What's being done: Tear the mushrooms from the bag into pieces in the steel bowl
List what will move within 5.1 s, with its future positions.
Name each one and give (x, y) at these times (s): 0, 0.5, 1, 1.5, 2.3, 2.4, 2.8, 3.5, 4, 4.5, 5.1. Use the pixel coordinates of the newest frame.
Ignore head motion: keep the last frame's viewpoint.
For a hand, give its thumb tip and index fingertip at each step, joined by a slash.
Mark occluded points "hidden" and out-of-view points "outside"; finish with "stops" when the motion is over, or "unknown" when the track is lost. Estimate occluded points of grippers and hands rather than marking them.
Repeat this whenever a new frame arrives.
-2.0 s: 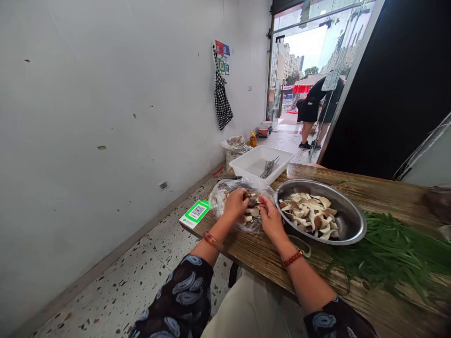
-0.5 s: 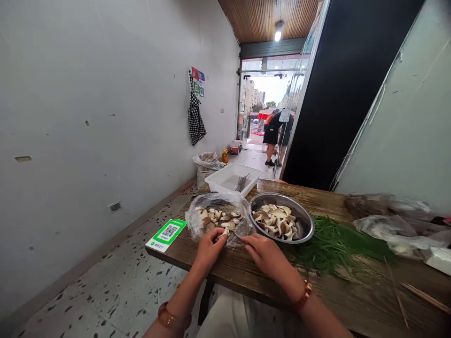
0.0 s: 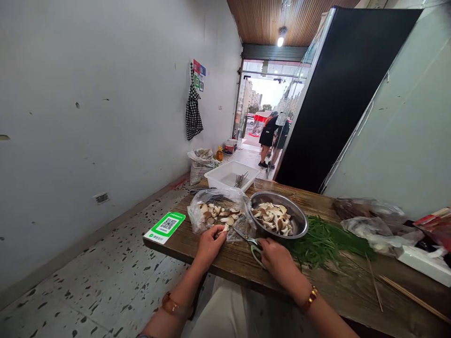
green-handled scissors: (252, 245) (271, 254) (255, 258) (251, 255) (252, 254) (255, 248) (253, 247) (273, 251) stops
mushroom piece: (225, 229) (226, 230) (226, 232) (226, 232) (226, 231) (225, 229) (224, 228) (228, 226) (229, 224) stops
left hand: (226, 232)/(227, 232) (226, 233)/(230, 233) (228, 234)/(230, 235) (227, 236)/(231, 234) (228, 234)/(230, 234) (226, 232)/(229, 230) (227, 233)/(225, 228) (229, 234)/(227, 231) (229, 230)/(228, 223) (231, 227)/(227, 218) (234, 228)/(227, 218)
right hand: (267, 254)/(257, 244) (272, 267)/(268, 250) (259, 271)/(254, 251) (254, 268)/(251, 248) (256, 259)/(252, 246) (259, 256)/(256, 242) (259, 251)/(255, 242) (232, 233)/(229, 220) (230, 229)/(227, 216) (234, 227)/(229, 214) (235, 227)/(231, 215)

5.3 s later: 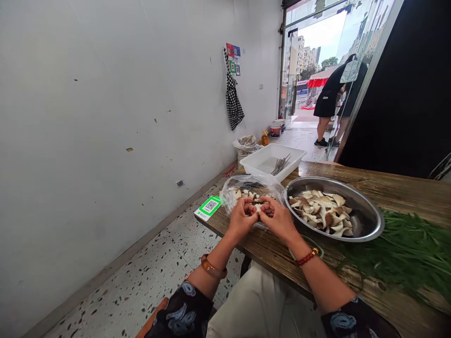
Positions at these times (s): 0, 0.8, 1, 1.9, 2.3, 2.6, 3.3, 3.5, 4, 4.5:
left hand: (258, 215)/(253, 203) (260, 214)/(254, 203) (260, 215)/(255, 203) (258, 215)/(259, 212) (254, 212)/(254, 209) (257, 206)/(255, 206) (306, 184)/(306, 178) (268, 184)/(270, 184) (257, 208)/(259, 207) (255, 201)/(256, 203)
right hand: (261, 213)/(259, 200) (261, 212)/(261, 201) (262, 213)/(261, 201) (262, 211)/(262, 203) (262, 208)/(263, 202) (260, 207)/(256, 205) (260, 203)/(258, 203) (269, 205)/(263, 201) (273, 205)/(269, 198) (270, 205)/(264, 199)

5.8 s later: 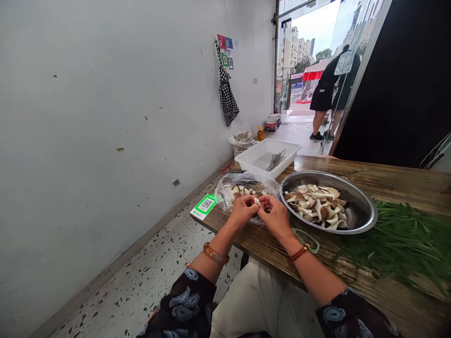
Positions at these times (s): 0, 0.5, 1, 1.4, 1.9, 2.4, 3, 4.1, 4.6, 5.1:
mushroom piece: (257, 202) (256, 202) (255, 206) (256, 204) (257, 203) (256, 205) (255, 198) (255, 199) (276, 183) hidden
left hand: (259, 206)/(258, 206) (256, 207)/(257, 206) (257, 211)/(254, 210) (258, 208)/(257, 208) (258, 207)/(259, 208) (257, 209)/(258, 209) (259, 202)/(255, 202) (258, 205)/(257, 204) (283, 188)/(280, 185) (289, 193)/(292, 186)

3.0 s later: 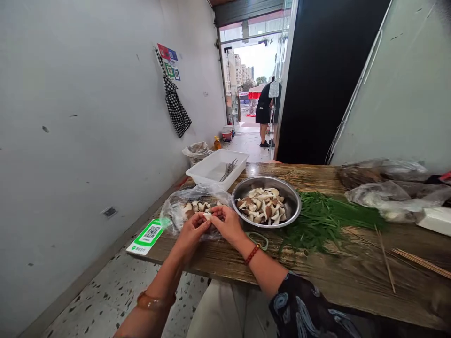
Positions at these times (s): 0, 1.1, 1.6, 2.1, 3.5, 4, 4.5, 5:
mushroom piece: (208, 216) (208, 218) (225, 197) hidden hidden hidden hidden hidden
mushroom piece: hidden hidden hidden hidden (205, 219) (207, 228) (209, 220) (210, 229)
left hand: (212, 220)/(208, 221) (210, 224)/(211, 223) (232, 201)/(230, 199) (239, 204)/(241, 197) (202, 221)/(201, 218) (200, 228)/(202, 223) (213, 226)/(211, 223) (212, 236)/(211, 232)

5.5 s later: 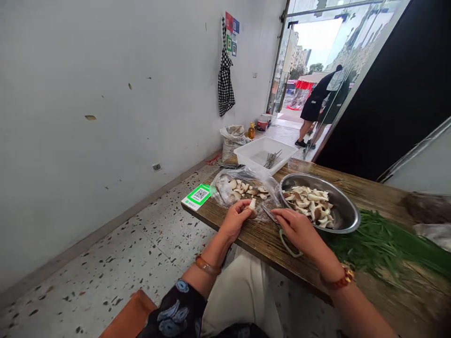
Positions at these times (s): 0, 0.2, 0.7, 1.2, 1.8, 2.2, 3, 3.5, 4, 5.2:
green-handled scissors: (280, 230) (280, 227) (293, 234) (298, 234) (287, 239) (291, 239) (288, 241) (286, 237) (285, 235) (282, 232)
left hand: (255, 211)/(255, 203) (252, 208)/(253, 204) (252, 211)/(253, 207) (253, 212)/(254, 208) (252, 212)/(254, 208) (252, 212)/(254, 208) (253, 215)/(256, 212) (254, 215)/(256, 214) (254, 215)/(256, 213) (255, 215)/(254, 206)
right hand: (277, 217)/(269, 214) (290, 236)/(283, 228) (297, 245)/(295, 232) (295, 245)/(293, 239) (282, 251)/(278, 243) (284, 252)/(282, 235) (282, 255)/(280, 232) (277, 248)/(276, 229) (275, 246)/(273, 230) (274, 225)/(272, 216)

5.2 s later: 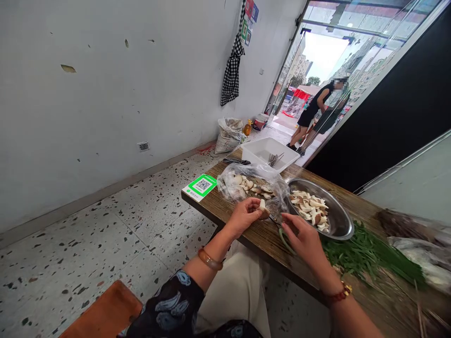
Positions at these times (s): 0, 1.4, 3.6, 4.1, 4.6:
green-handled scissors: (283, 232) (296, 234) stops
mushroom piece: (262, 205) (259, 205) (311, 181) hidden hidden
left hand: (265, 213)/(263, 204) (262, 211)/(259, 205) (314, 185)/(313, 180) (274, 191)/(275, 192) (267, 192)/(271, 192)
right hand: (283, 225)/(279, 216) (264, 212)/(260, 205) (265, 202)/(263, 201) (272, 198)/(271, 189) (272, 198)/(272, 189)

